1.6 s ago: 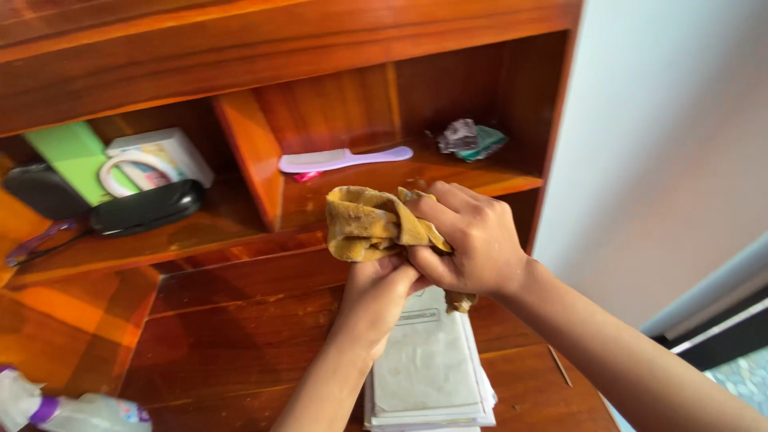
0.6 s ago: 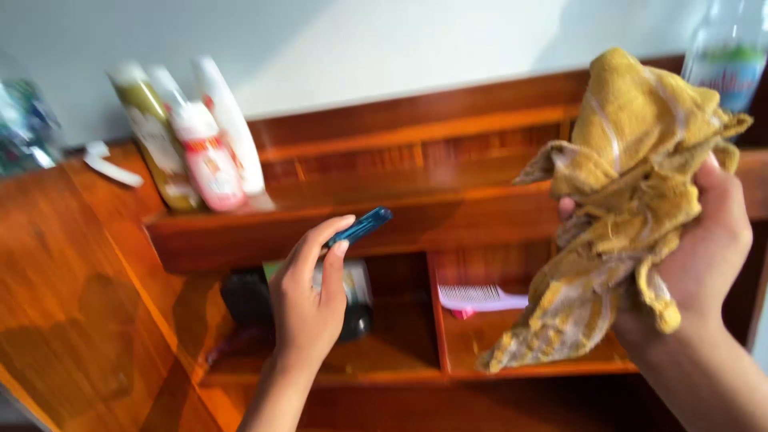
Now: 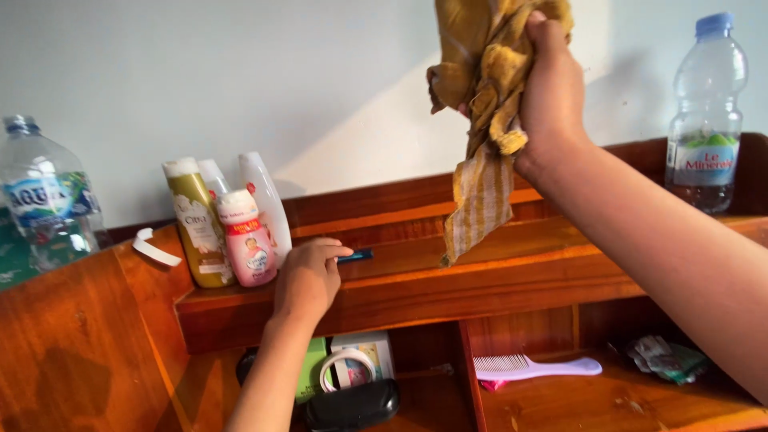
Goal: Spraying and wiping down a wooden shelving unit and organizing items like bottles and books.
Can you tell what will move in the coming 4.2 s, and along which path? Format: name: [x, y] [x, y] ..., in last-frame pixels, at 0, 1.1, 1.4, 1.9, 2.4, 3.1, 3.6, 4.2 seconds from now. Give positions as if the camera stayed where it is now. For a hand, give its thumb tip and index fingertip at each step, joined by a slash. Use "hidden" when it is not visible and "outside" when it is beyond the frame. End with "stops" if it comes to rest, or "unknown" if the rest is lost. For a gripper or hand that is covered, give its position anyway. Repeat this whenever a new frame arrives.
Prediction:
yellow cleaning cloth: [490, 96] outside outside outside outside outside outside outside
left hand: [336, 257]/[347, 247] outside outside outside outside outside outside outside
right hand: [537, 17]/[502, 24] [753, 404]/[717, 410] outside outside outside outside outside outside

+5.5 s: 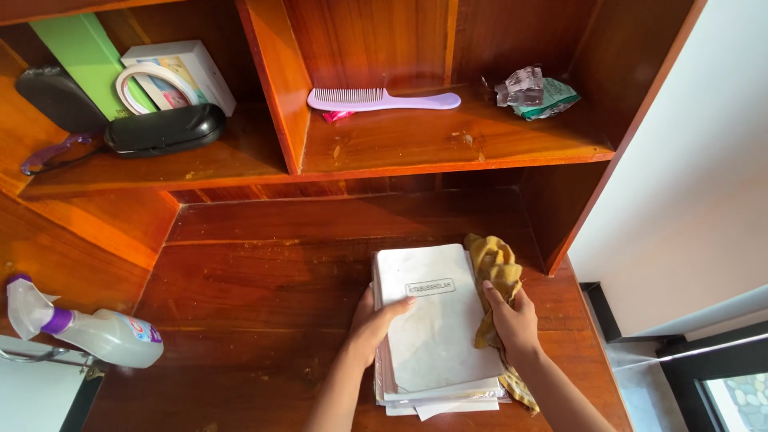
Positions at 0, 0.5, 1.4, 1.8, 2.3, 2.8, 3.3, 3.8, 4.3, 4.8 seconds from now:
yellow cleaning cloth: [496, 288] [484, 251] [438, 241] [319, 334] [323, 236] [214, 389] [430, 357] [458, 344] [522, 321] [403, 339]
stack of white books and papers: [434, 324] [283, 280] [234, 266] [229, 267] [216, 260] [253, 256] [298, 266] [303, 284] [291, 277] [290, 289]
left hand: [416, 303]/[394, 285] [237, 262]/[268, 251] [181, 262]/[209, 252] [175, 261]/[202, 251] [160, 249]/[188, 241] [211, 242]/[226, 237] [278, 259]/[246, 257] [314, 271]/[296, 252] [337, 274]/[325, 255] [368, 280]/[350, 259]
right hand: [491, 286]/[495, 284] [473, 264]/[475, 252] [432, 255]/[435, 250] [349, 339]/[330, 322] [325, 258]/[316, 230] [226, 412]/[195, 392] [455, 405]/[439, 384] [469, 409]/[459, 364] [530, 375]/[536, 337] [416, 372]/[394, 326]

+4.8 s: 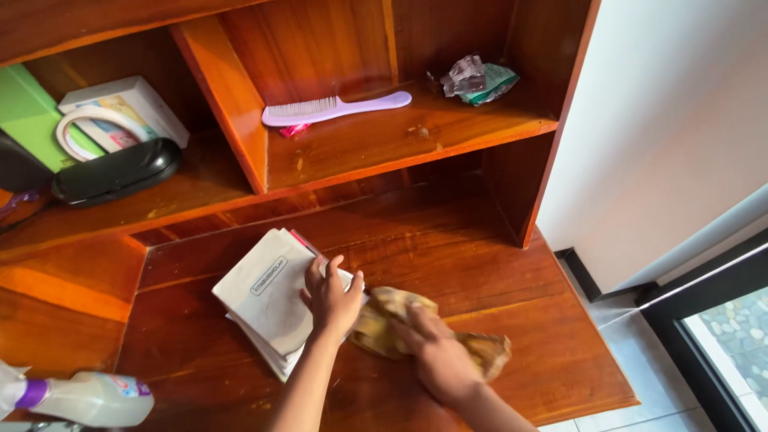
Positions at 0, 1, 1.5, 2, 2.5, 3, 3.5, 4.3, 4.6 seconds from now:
yellow cleaning cloth: [406, 326] [517, 197] [380, 185] [414, 250] [487, 207] [390, 268] [540, 309] [298, 296] [109, 269]
stack of white books and papers: [282, 298] [293, 315] stops
left hand: [360, 276]/[338, 258] [284, 174]/[292, 166] [191, 163]/[201, 156] [191, 185]/[201, 179] [196, 221]/[206, 213] [269, 265]/[275, 260] [348, 261]/[351, 258] [139, 305]/[138, 297] outside
right hand: [423, 357]/[394, 316] [553, 197]/[554, 174] [388, 170]/[393, 148] [379, 194]/[340, 183] [502, 194]/[505, 175] [384, 280]/[372, 248] [560, 341]/[536, 297] [338, 318]/[308, 270] [156, 316]/[87, 274]

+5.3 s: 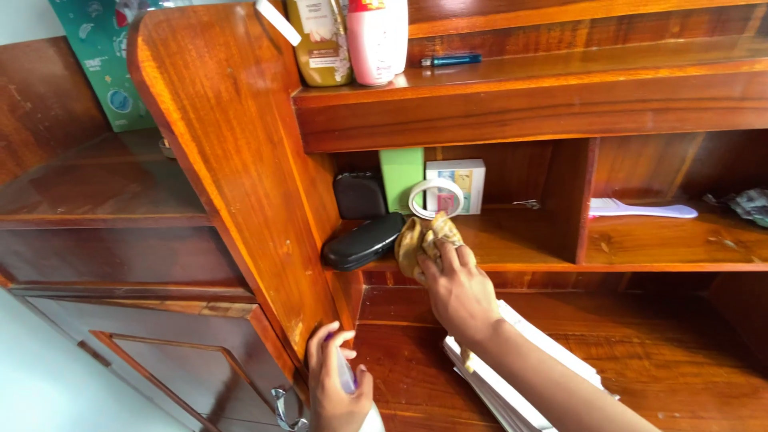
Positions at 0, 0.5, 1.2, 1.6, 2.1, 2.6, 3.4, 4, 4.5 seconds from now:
yellow cleaning cloth: [430, 246] [487, 244] [468, 251] [466, 245] [467, 247] [467, 245] [467, 244] [469, 251] [500, 234]
black glasses case: [364, 241] [347, 243] [347, 243] [347, 243] [347, 243] [347, 243] [386, 218] [412, 240] [420, 232]
light green case: [402, 180] [402, 180] [414, 196] [410, 178] [412, 185] [414, 187] [414, 178] stops
white tape roll: [436, 199] [462, 219] stops
left hand: [359, 369]/[349, 332] [382, 309]/[359, 273] [409, 198]/[414, 173] [412, 173]/[400, 144] [415, 170]/[400, 155] [426, 164]/[411, 145] [403, 235]/[384, 200] [417, 264]/[420, 219] [426, 256]/[439, 221]
right hand: [435, 284]/[423, 255] [477, 276]/[476, 247] [474, 278]/[468, 246] [470, 279]/[465, 242] [466, 274]/[461, 241] [467, 273]/[460, 239] [468, 274]/[463, 241] [473, 276]/[465, 244] [522, 214]/[524, 203]

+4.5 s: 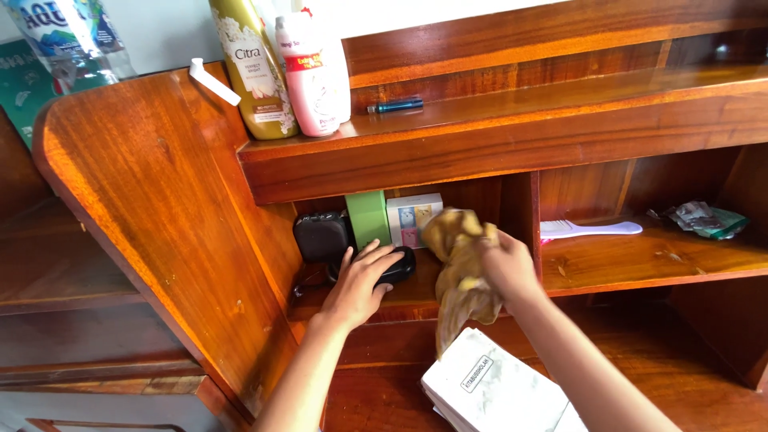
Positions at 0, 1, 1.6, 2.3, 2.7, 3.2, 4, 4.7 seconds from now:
yellow cleaning cloth: [458, 262] [448, 274] [486, 281] [424, 423] [368, 321] [359, 334] [366, 331] outside
spray bottle with purple collar: [324, 424] [324, 424] [324, 424] [324, 424] [331, 392] [330, 365] [331, 363] [327, 417]
black glasses case: [382, 266] [379, 260] [372, 252] stops
left hand: [390, 289]/[400, 254] [375, 287]/[377, 252] [376, 278]/[367, 253] [359, 389]/[313, 361] [347, 377]/[329, 362] [342, 352]/[329, 337] [347, 354]/[335, 344] [344, 356]/[337, 340]
right hand: [476, 241]/[478, 229] [454, 294]/[441, 284] [497, 314]/[478, 292] [434, 418]/[422, 394] [376, 313]/[362, 294] [358, 329]/[347, 309] [356, 334]/[347, 312] outside/[345, 416]

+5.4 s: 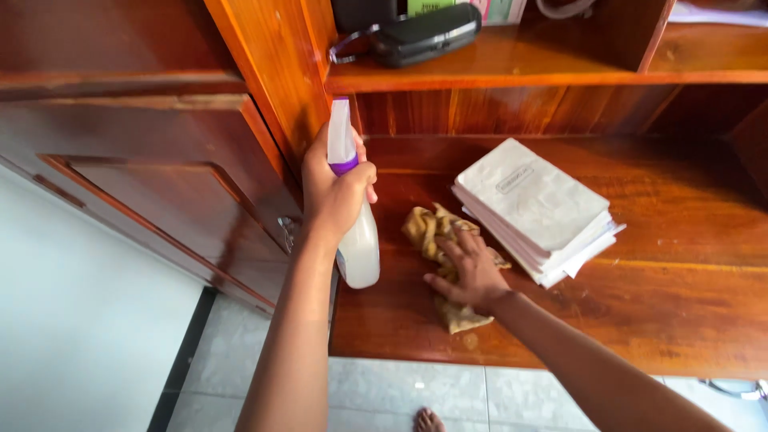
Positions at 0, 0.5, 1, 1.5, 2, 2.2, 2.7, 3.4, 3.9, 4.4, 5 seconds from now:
yellow cleaning cloth: [444, 250] [457, 288] [609, 303] [412, 327] [363, 300] [328, 389] [424, 309] [415, 258] [279, 429] hidden hidden
spray bottle with purple collar: [354, 222] [366, 239] [330, 296] [266, 276] [257, 262] [267, 261] [340, 241] [364, 261] [364, 261] hidden hidden
left hand: [370, 167]/[360, 142] [371, 196]/[357, 182] [325, 258]/[304, 242] [261, 233]/[237, 215] [261, 224]/[242, 202] [271, 221]/[253, 200] [363, 199]/[342, 188] [362, 261]/[309, 173] unknown
right hand: [435, 275]/[440, 238] [463, 313]/[452, 285] [620, 346]/[616, 317] [443, 358]/[433, 337] [381, 338]/[370, 325] [331, 417]/[307, 392] [446, 303]/[435, 264] [397, 287]/[413, 275] unknown

